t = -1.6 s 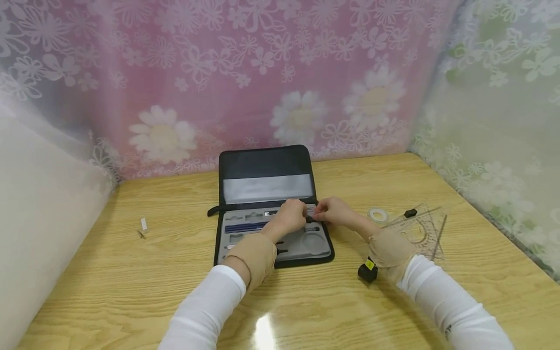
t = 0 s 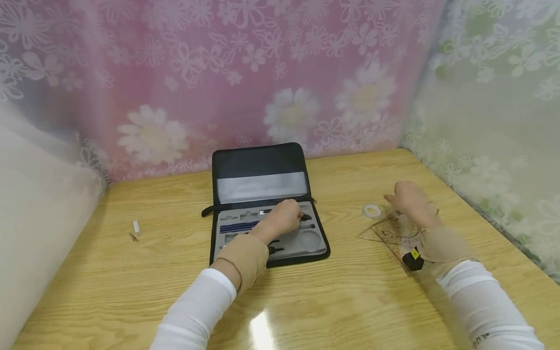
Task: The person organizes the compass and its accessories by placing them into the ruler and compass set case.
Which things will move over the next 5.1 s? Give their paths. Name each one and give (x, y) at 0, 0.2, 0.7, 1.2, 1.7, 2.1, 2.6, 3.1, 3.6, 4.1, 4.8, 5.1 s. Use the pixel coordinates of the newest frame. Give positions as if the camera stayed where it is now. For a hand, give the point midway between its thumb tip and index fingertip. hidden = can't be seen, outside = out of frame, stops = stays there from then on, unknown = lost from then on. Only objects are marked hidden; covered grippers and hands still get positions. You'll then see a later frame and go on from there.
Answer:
black pencil sharpener: hidden hidden hidden (373, 192) (296, 195) (263, 208) (234, 232) (229, 237) stops
left hand: (306, 219) (307, 216) (286, 214) (234, 216) (229, 221) (229, 221) (228, 222) (227, 222) (227, 222) (225, 221) (151, 221) (150, 224)
right hand: (395, 201) (403, 206) (403, 205) (375, 192) (301, 196) (267, 210) (240, 234) (236, 238) (239, 236) (278, 223) (322, 222) (323, 221)

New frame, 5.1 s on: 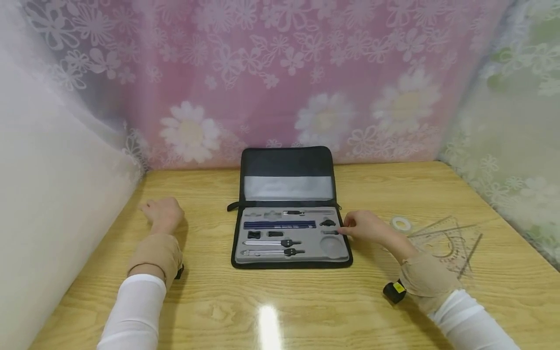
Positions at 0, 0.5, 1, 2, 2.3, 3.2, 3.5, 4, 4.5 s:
white eraser: hidden hidden (204, 200) (272, 209) (275, 214) stops
left hand: (180, 212) (184, 209) (211, 203) (270, 212) (273, 212) (273, 212) (246, 210) (175, 218) (174, 221)

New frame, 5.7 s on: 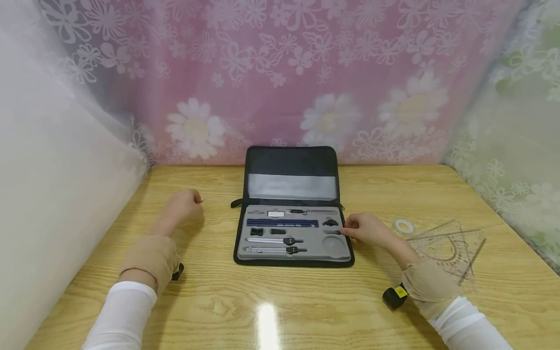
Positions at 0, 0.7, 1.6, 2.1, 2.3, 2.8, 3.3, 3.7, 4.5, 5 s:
roll of tape: (404, 227) (404, 227) (404, 227) (404, 227) (404, 227) (404, 227) (404, 227) (397, 225) (364, 221) (337, 240)
left hand: (206, 204) (252, 206) (264, 211) (261, 213) (258, 215) (258, 219) stops
right hand: (348, 230) (348, 230) (348, 230) (349, 230) (349, 231) (358, 224) (403, 220) (398, 222) (365, 219) (338, 240)

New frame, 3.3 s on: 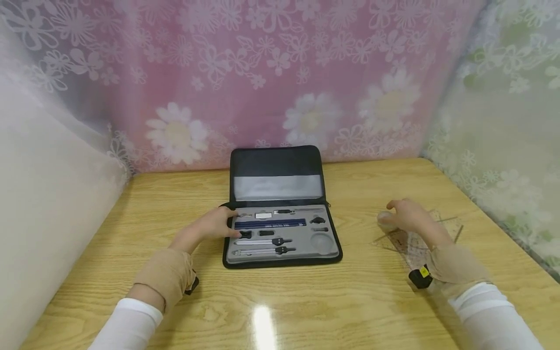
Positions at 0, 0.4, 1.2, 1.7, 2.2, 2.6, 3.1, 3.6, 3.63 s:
roll of tape: (387, 219) (381, 218) (350, 216) (324, 236) (321, 241) stops
right hand: (386, 212) (382, 215) (351, 214) (326, 236) (322, 241) stops

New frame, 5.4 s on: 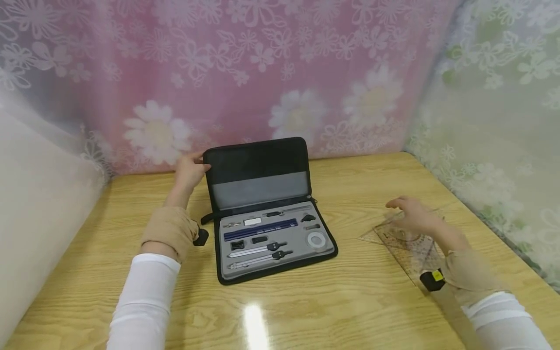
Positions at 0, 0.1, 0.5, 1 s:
clear plastic protractor: (409, 227) (409, 227) (405, 227) (395, 222)
right hand: (390, 215) (400, 221) (402, 226) (401, 209)

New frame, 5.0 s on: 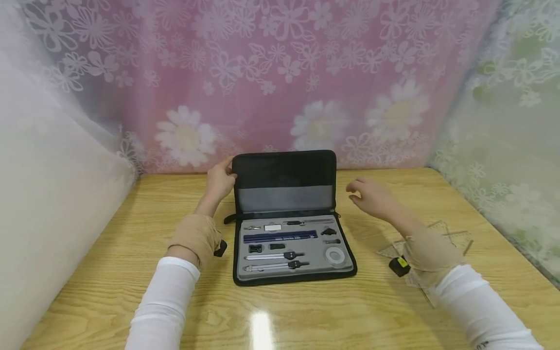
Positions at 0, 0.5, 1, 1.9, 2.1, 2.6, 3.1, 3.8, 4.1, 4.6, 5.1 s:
clear plastic template ruler: hidden (426, 262) (426, 262) (418, 261) (413, 259) (399, 219) (326, 167) (310, 173) stops
right hand: (354, 194) (421, 225) (426, 249) (427, 262) (428, 260) (411, 219) (345, 164) (327, 172) (326, 177) (332, 183) (369, 203)

